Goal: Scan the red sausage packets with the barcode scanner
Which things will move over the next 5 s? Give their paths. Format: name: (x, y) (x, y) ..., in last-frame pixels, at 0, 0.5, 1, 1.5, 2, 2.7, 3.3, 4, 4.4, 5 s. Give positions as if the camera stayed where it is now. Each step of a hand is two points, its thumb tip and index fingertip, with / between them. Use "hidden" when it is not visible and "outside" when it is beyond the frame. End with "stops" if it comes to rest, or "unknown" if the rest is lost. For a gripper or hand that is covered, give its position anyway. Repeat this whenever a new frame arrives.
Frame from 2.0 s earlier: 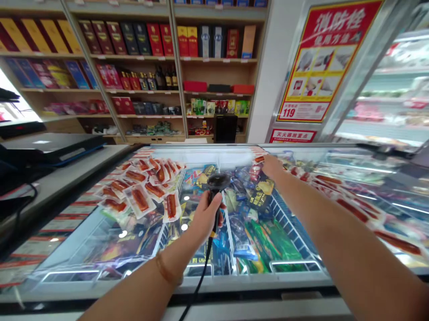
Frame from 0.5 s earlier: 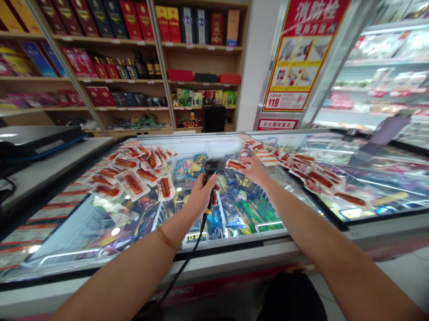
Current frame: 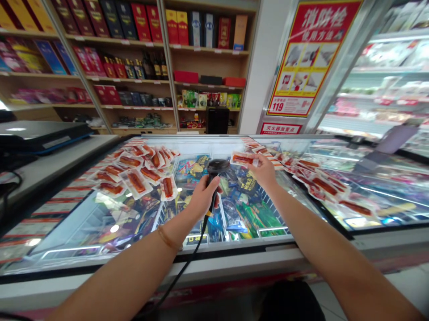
black corded barcode scanner: (217, 170) (221, 170) (214, 167) (76, 157) (40, 165) (215, 164) (215, 167) (215, 169) (217, 167) (222, 169)
red sausage packet: (243, 159) (246, 155) (242, 158) (155, 146) (146, 155) hidden hidden hidden hidden hidden
red sausage packet: hidden hidden hidden hidden hidden (258, 152) (246, 158) (237, 170) (246, 155) (247, 153)
left hand: (221, 175)/(215, 183) (225, 179)/(219, 185) (221, 174)/(214, 179) (81, 160)/(94, 172) (43, 163)/(63, 178) (220, 171)/(215, 178) (221, 175)/(215, 181) (221, 175)/(215, 180) (221, 176)/(216, 180) (226, 181)/(220, 184)
right hand: (247, 164)/(248, 158) (250, 160)/(251, 154) (244, 163)/(244, 157) (162, 151)/(159, 143) (138, 169)/(137, 162) (256, 161)/(257, 156) (243, 163)/(243, 166) (239, 173)/(241, 165) (251, 160)/(249, 153) (251, 159)/(251, 151)

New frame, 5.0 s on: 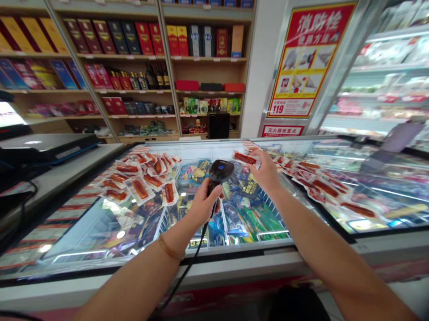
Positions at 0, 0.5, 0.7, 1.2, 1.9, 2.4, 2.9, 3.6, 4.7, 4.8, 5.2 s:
black corded barcode scanner: (219, 174) (200, 171) (162, 164) (40, 183) (198, 167) (206, 170) (207, 171) (209, 174) (221, 176) (220, 177) (188, 163)
red sausage packet: (245, 158) (229, 167) (206, 157) (138, 160) hidden hidden hidden hidden hidden hidden hidden
red sausage packet: hidden hidden hidden hidden hidden (249, 154) (239, 166) (241, 175) (243, 161) (243, 162) (232, 160)
left hand: (223, 186)/(218, 188) (204, 171)/(203, 181) (167, 163)/(169, 174) (43, 181)/(56, 192) (202, 165)/(202, 176) (210, 174)/(208, 184) (211, 175)/(208, 183) (214, 179)/(209, 185) (223, 188)/(218, 190) (223, 188)/(218, 189) (194, 168)/(191, 176)
right hand: (249, 163)/(249, 156) (234, 170)/(233, 161) (210, 163)/(210, 153) (139, 164)/(139, 153) (245, 161)/(244, 156) (249, 158)/(246, 157) (238, 172)/(239, 177) (243, 179)/(246, 174) (247, 167)/(246, 159) (246, 168)/(245, 159) (235, 167)/(234, 157)

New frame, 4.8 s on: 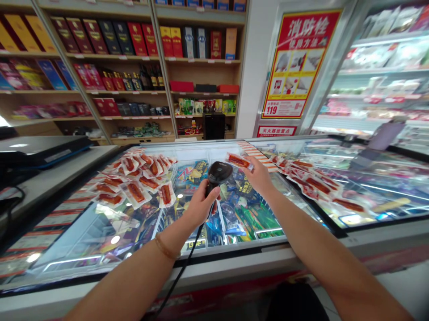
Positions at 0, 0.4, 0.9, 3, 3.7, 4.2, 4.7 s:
black corded barcode scanner: (218, 177) (186, 163) (29, 176) (210, 174) (202, 172) (207, 173) (208, 173)
red sausage packet: (239, 161) (229, 160) (157, 151) hidden hidden hidden hidden
red sausage packet: hidden hidden hidden hidden (230, 173) (222, 178) (248, 165)
left hand: (220, 187)/(216, 189) (191, 168)/(189, 177) (39, 176)/(54, 187) (215, 180)/(211, 186) (207, 177)/(204, 183) (212, 180)/(208, 185) (212, 180)/(207, 185)
right hand: (243, 167)/(242, 159) (232, 167)/(231, 157) (158, 157)/(159, 149) unknown

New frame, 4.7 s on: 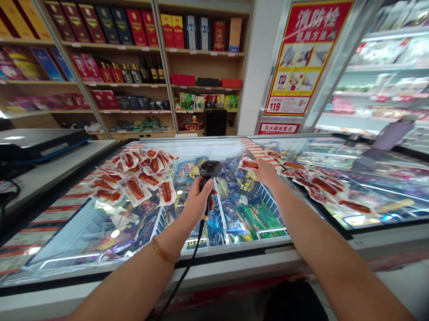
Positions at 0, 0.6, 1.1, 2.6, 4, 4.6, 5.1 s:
black corded barcode scanner: (209, 172) (209, 173) (212, 174) (201, 160) (228, 176) (156, 158) (51, 175)
red sausage packet: (250, 164) (233, 157) (233, 158) hidden hidden hidden hidden
red sausage packet: hidden (267, 170) (267, 170) (268, 169) (248, 161) (206, 148) (145, 156)
left hand: (214, 180)/(209, 184) (215, 182)/(209, 186) (216, 184)/(211, 188) (207, 161)/(203, 171) (235, 183)/(227, 187) (164, 160)/(165, 171) (61, 175)/(74, 187)
right hand: (251, 168)/(251, 163) (236, 162)/(232, 151) (236, 162)/(232, 151) (252, 165)/(252, 159) (251, 165)/(248, 159) (209, 155)/(208, 147) (144, 156)/(145, 151)

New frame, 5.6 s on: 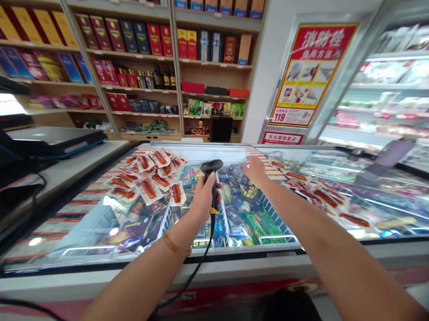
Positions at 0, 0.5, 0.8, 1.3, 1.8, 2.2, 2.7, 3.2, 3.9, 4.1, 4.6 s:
black corded barcode scanner: (211, 169) (223, 176) (227, 179) (225, 179) (224, 179) (228, 182) (229, 183) (172, 164) (88, 165) (147, 164) (228, 178)
red sausage packet: (278, 165) (274, 165) (272, 165) (243, 175) (247, 174) (249, 172) (248, 172) (210, 154) (157, 158) hidden hidden
left hand: (215, 172)/(212, 181) (228, 182)/(223, 188) (232, 185)/(226, 190) (230, 186)/(224, 189) (229, 187)/(223, 191) (232, 191)/(225, 194) (232, 192)/(225, 195) (178, 169)/(177, 177) (98, 165)/(103, 177) (152, 165)/(153, 174) (235, 181)/(228, 188)

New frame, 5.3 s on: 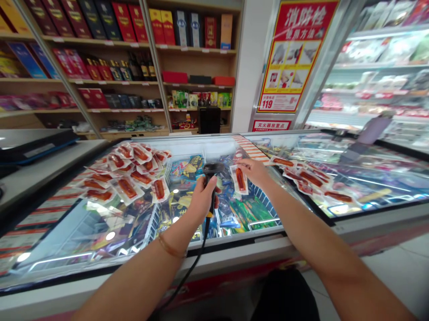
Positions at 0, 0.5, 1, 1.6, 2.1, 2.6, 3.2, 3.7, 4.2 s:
black corded barcode scanner: (212, 173) (214, 174) (215, 171) (218, 170) (185, 167) outside (120, 163) (205, 167) (205, 169)
red sausage packet: (240, 178) (233, 186) (242, 157) (240, 155) (223, 159) (112, 155) hidden hidden hidden
red sausage packet: (283, 162) (283, 162) (283, 162) (283, 162) (283, 162) (283, 162) (283, 162) (261, 162) (239, 161)
left hand: (218, 175)/(212, 183) (220, 176)/(214, 184) (220, 176)/(214, 184) (223, 178)/(218, 184) (186, 167)/(188, 179) (5, 188)/(23, 200) (125, 159)/(133, 171) (209, 170)/(205, 180) (211, 172)/(207, 180)
right hand: (238, 165)/(235, 163) (241, 194)/(242, 188) (248, 161)/(245, 153) (246, 160)/(244, 151) (226, 162)/(227, 155) (117, 158)/(119, 151) (191, 157)/(190, 152) unknown

